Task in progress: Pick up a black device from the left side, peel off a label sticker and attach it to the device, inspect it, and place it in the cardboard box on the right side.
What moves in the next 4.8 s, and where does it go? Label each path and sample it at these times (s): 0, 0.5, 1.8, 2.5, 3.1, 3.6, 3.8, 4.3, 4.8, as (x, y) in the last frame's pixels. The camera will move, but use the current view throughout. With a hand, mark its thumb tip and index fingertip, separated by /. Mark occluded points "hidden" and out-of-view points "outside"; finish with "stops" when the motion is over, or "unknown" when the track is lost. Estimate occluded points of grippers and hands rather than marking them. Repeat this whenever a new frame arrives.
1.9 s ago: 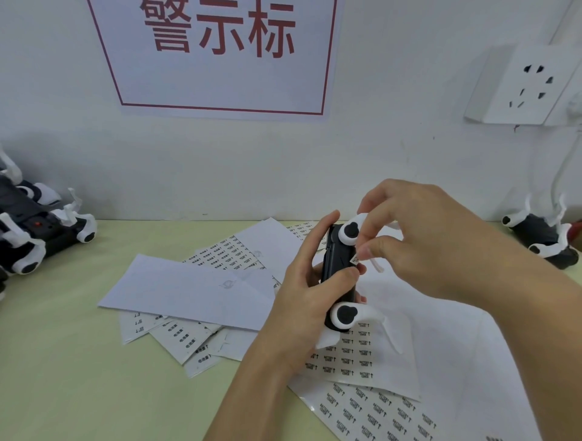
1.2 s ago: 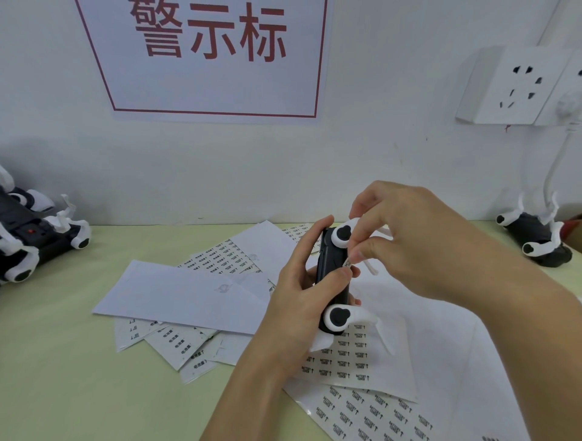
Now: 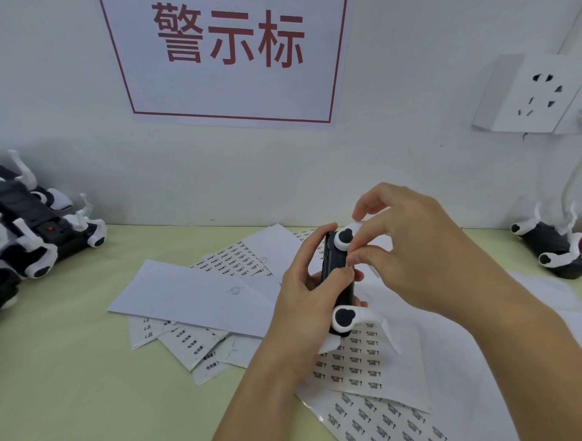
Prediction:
black and white robot dog: (338, 280) (338, 280) (341, 279) (333, 276) (329, 273) (327, 274) (327, 275) (334, 288) (332, 290)
small white label sticker: hidden hidden (350, 259) (341, 253) (333, 248) (334, 252) (335, 256) (339, 265) (342, 268)
left hand: (356, 273)/(349, 227) (355, 272)/(346, 224) (355, 270)/(348, 220) (352, 269)/(339, 208) (347, 257)/(337, 208) (332, 262)/(339, 209) (339, 252)/(341, 213) (335, 263)/(345, 232) (345, 263)/(340, 231)
right hand: (344, 253)/(345, 262) (342, 255)/(347, 261) (349, 244)/(370, 250) (331, 256)/(323, 241) (332, 247)/(319, 238) (335, 251)/(317, 243) (328, 256)/(317, 245) (342, 272)/(328, 256) (337, 265)/(323, 260)

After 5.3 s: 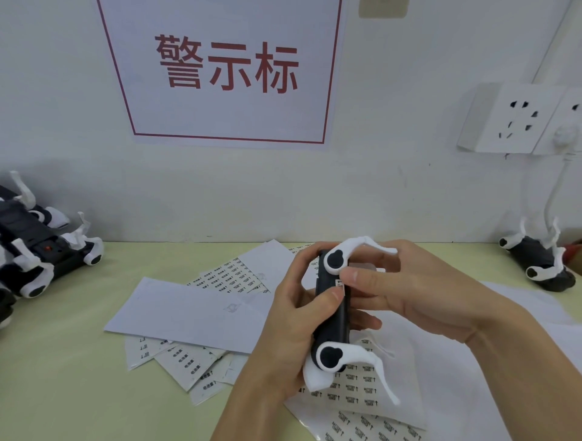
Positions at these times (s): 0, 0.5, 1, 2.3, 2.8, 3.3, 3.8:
black and white robot dog: (332, 310) (341, 314) (347, 266) (347, 247) (351, 249) (337, 250) (342, 245)
small white label sticker: (340, 286) (352, 295) (361, 254) (368, 244) (372, 248) (348, 247) (354, 238)
left hand: (346, 290)/(345, 252) (345, 291)/(354, 244) (328, 270)/(328, 254) (304, 248)/(309, 235) (294, 257)/(300, 243) (297, 265)/(295, 242) (302, 255)/(300, 231)
right hand: (337, 277)/(324, 279) (354, 282)/(330, 251) (364, 243)/(354, 222) (391, 232)/(367, 233) (403, 234)/(376, 236) (368, 221)/(364, 224) (384, 202)/(373, 218)

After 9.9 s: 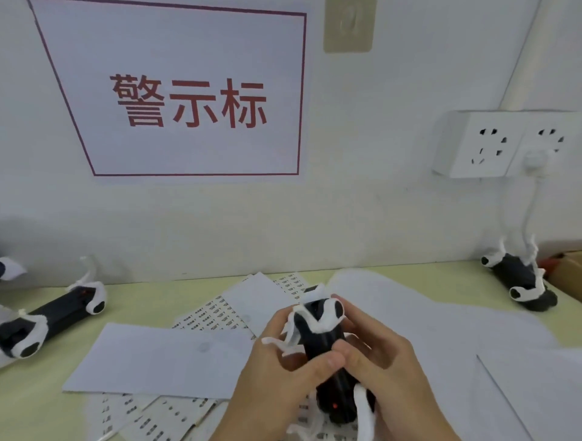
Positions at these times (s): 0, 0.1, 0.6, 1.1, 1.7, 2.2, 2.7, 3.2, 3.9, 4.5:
black and white robot dog: (327, 364) (318, 362) (295, 320) (316, 317) (288, 317) (284, 311) stops
sheet of label stickers: (296, 415) (296, 415) (296, 415) (296, 415) (296, 415) (296, 415) (308, 413) (316, 406) (314, 400) (318, 403)
left hand: (349, 365)/(331, 312) (339, 354)/(318, 302) (304, 328)/(272, 283) (296, 329)/(275, 283) (280, 334)/(273, 294) (377, 388)/(384, 365) (336, 368)/(352, 346) (347, 353)/(354, 357) (334, 343)/(351, 347) (345, 349)/(350, 354)
right hand: (331, 350)/(330, 298) (333, 354)/(324, 306) (336, 342)/(323, 323) (361, 326)/(363, 296) (386, 335)/(367, 321) (388, 342)/(364, 342) (362, 361)/(340, 348) (351, 341)/(357, 303) (351, 370)/(349, 315) (355, 374)/(355, 326)

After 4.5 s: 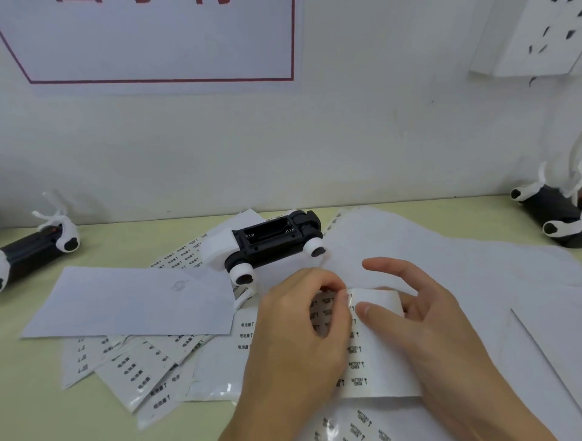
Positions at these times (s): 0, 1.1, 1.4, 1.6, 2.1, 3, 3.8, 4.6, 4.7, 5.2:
small white label sticker: hidden hidden hidden hidden hidden hidden (361, 305) (355, 298) (353, 297) (339, 289)
sheet of label stickers: (314, 346) (321, 348) (320, 350) (320, 351) (322, 351) (329, 352) (326, 358) (325, 354) (325, 354) (326, 359)
left hand: (347, 288)/(353, 294) (347, 302)/(348, 299) (355, 302)/(349, 314) (353, 307)/(347, 318) (347, 301)/(349, 310) (357, 303)/(359, 309) (367, 307)/(365, 324) (353, 297)/(358, 317) (351, 295)/(355, 314) (320, 278)/(333, 293)
right hand: (358, 315)/(361, 262) (348, 329)/(365, 264) (354, 319)/(367, 259) (350, 313)/(361, 261) (359, 314)/(369, 254) (373, 316)/(376, 263) (366, 320)/(382, 272) (361, 308)/(372, 269) (368, 304)/(373, 265) (398, 278)/(380, 271)

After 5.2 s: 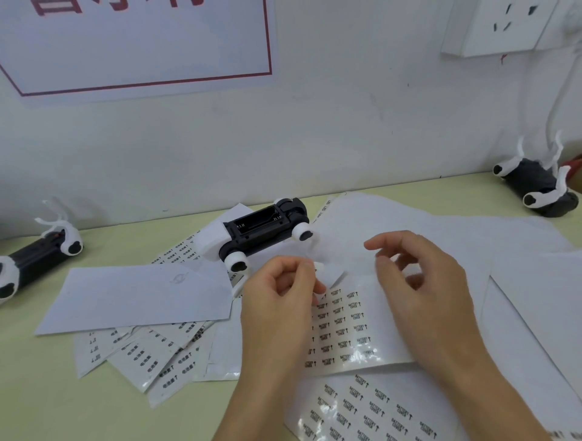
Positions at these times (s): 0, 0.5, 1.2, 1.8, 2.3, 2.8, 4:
black and white robot dog: (262, 230) (262, 230) (262, 230) (262, 230) (262, 230) (262, 230) (257, 209)
small white label sticker: (325, 267) (310, 260) (334, 248) (323, 258) (327, 259) (348, 257) (353, 252)
left hand: (309, 259)/(321, 272) (311, 252)/(318, 256) (316, 257)/(335, 256) (317, 259)/(329, 269) (320, 260)/(333, 271) (325, 267)/(345, 263) (260, 232)/(274, 231)
right hand: (379, 253)/(363, 248) (333, 289)/(297, 257) (352, 279)/(325, 253) (344, 280)/(321, 264) (329, 258)/(325, 268) (352, 254)/(346, 265) (358, 251)/(353, 259)

